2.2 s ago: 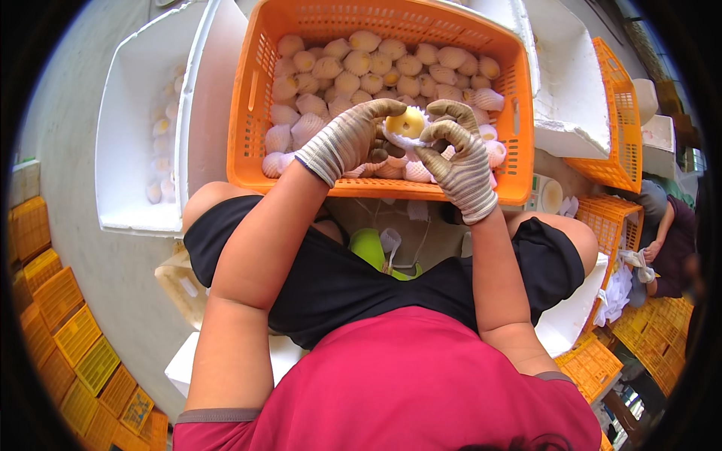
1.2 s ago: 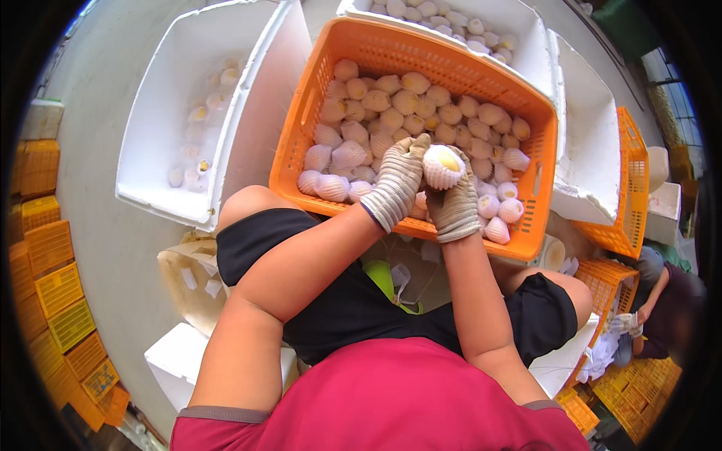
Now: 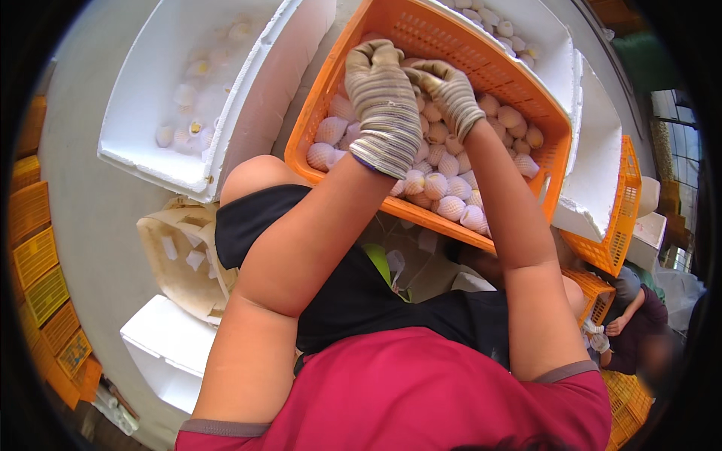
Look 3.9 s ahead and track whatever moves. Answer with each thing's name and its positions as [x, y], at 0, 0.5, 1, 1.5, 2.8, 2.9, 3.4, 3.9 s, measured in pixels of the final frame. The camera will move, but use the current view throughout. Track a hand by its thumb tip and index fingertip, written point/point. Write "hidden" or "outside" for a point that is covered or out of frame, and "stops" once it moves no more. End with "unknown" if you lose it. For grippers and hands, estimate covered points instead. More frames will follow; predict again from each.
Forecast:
yellow fruit in white foam net: hidden hidden [471, 144] [472, 153] [404, 68] [376, 67] [199, 94] hidden
yellow fruit in white foam net: hidden hidden hidden hidden hidden hidden [346, 154] [478, 153]
left hand: [386, 47]/[391, 49] [393, 42]/[398, 45] [462, 155]/[450, 118] [450, 131]/[452, 135] [409, 31]/[388, 34] [371, 7]/[368, 10] [387, 26]/[384, 27] [452, 160]/[461, 118]
right hand: [406, 81]/[404, 76] [373, 185]/[357, 156] [474, 143]/[455, 132] [479, 149]/[469, 147] [390, 51]/[374, 46] [323, 35]/[315, 21] [334, 160]/[343, 146] [477, 125]/[436, 138]

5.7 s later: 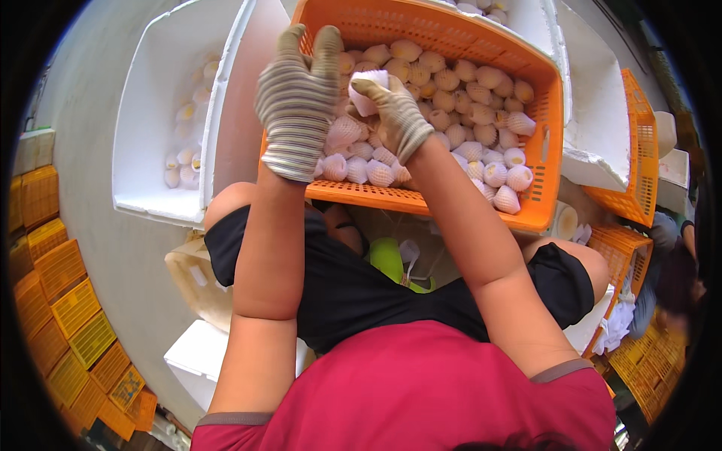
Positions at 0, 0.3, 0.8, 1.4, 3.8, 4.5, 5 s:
yellow fruit in white foam net: [368, 91] [170, 102] [159, 152] hidden hidden hidden hidden
left hand: [365, 65]/[329, 67] [224, 52]/[220, 43] [271, 42]/[282, 38] [408, 111]/[406, 97] [252, 51]/[250, 49] [406, 111]/[408, 105] [399, 112]/[405, 110]
right hand: [361, 88]/[363, 79] [237, 96]/[238, 83] [331, 176]/[328, 160] [425, 130]/[404, 92] [309, 153]/[322, 147] [431, 110]/[408, 107] [435, 116]/[412, 110]

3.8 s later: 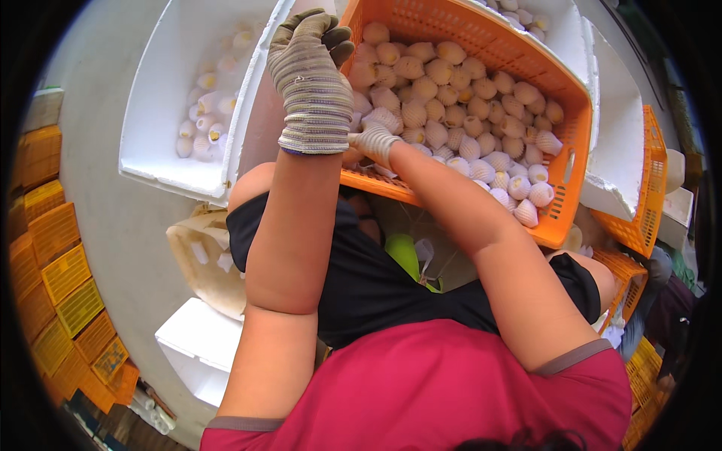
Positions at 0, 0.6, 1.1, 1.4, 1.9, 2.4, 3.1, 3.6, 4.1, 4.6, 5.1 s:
yellow fruit in white foam net: hidden [462, 127] [461, 131] [475, 143] [478, 155] [502, 155] [462, 129] [460, 144] [457, 148] [452, 148] [436, 145]
stained beige plastic tub: [206, 260] [206, 260] [206, 260] [206, 260] [206, 260] [206, 260] [216, 277] [252, 293] [256, 300] [251, 295] [251, 295]
bunch of white foam net sleeves: [212, 257] [212, 257] [212, 257] [212, 257] [212, 257] [212, 257] [212, 257] [212, 257] [212, 257] [268, 282] [267, 274]
left hand: [317, 19]/[312, 16] [464, 114]/[461, 108] [453, 113]/[457, 111] [469, 125]/[469, 121] [489, 147]/[479, 142] [512, 148]/[494, 131] [275, 279]/[255, 271] [314, 324]/[301, 299] [283, 338]/[286, 316] [303, 281]/[272, 273] [282, 259]/[258, 253]
right hand: [340, 138]/[350, 134] [485, 117]/[459, 110] [489, 124]/[464, 113] [496, 142]/[480, 123] [486, 155]/[491, 135] [522, 150]/[514, 130] [478, 127]/[462, 120] [478, 140]/[461, 133] [472, 146]/[457, 140] [465, 144]/[451, 137] [444, 143]/[432, 137]

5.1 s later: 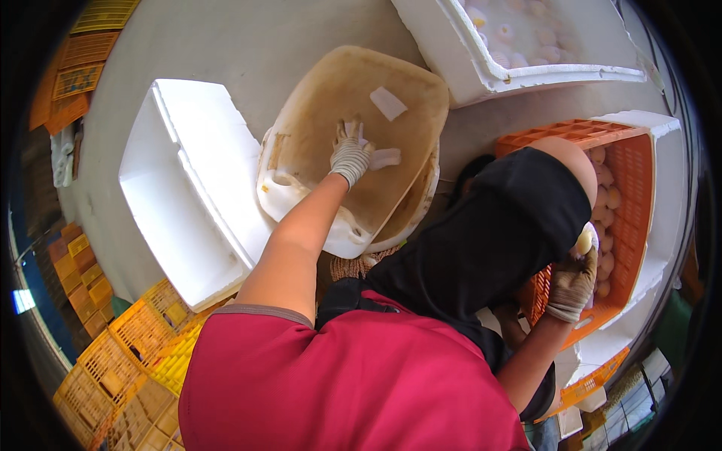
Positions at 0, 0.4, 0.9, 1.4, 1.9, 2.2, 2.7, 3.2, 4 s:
yellow fruit in white foam net: [585, 240] [586, 244] [588, 241] [599, 264] [579, 322] [572, 316] [569, 313] [573, 309] [579, 324]
bunch of white foam net sleeves: [367, 147] [399, 159] [388, 119] [392, 70] [550, 316] [548, 310] [549, 291] [564, 299] [505, 245]
left hand: [371, 147]/[355, 117] [402, 175]/[390, 140] [375, 133]/[389, 99] [409, 58]/[403, 30] [539, 296]/[544, 270] [535, 285]/[543, 258] [540, 267]/[548, 237] [560, 282]/[570, 251] [503, 238]/[499, 209]
right hand: [593, 248]/[586, 233] [595, 252]/[589, 239] [600, 252]/[592, 237] [609, 280]/[606, 262] [583, 337]/[585, 321] [578, 330]/[578, 317] [574, 328]/[574, 314] [576, 321]/[579, 312] [579, 338]/[582, 327]

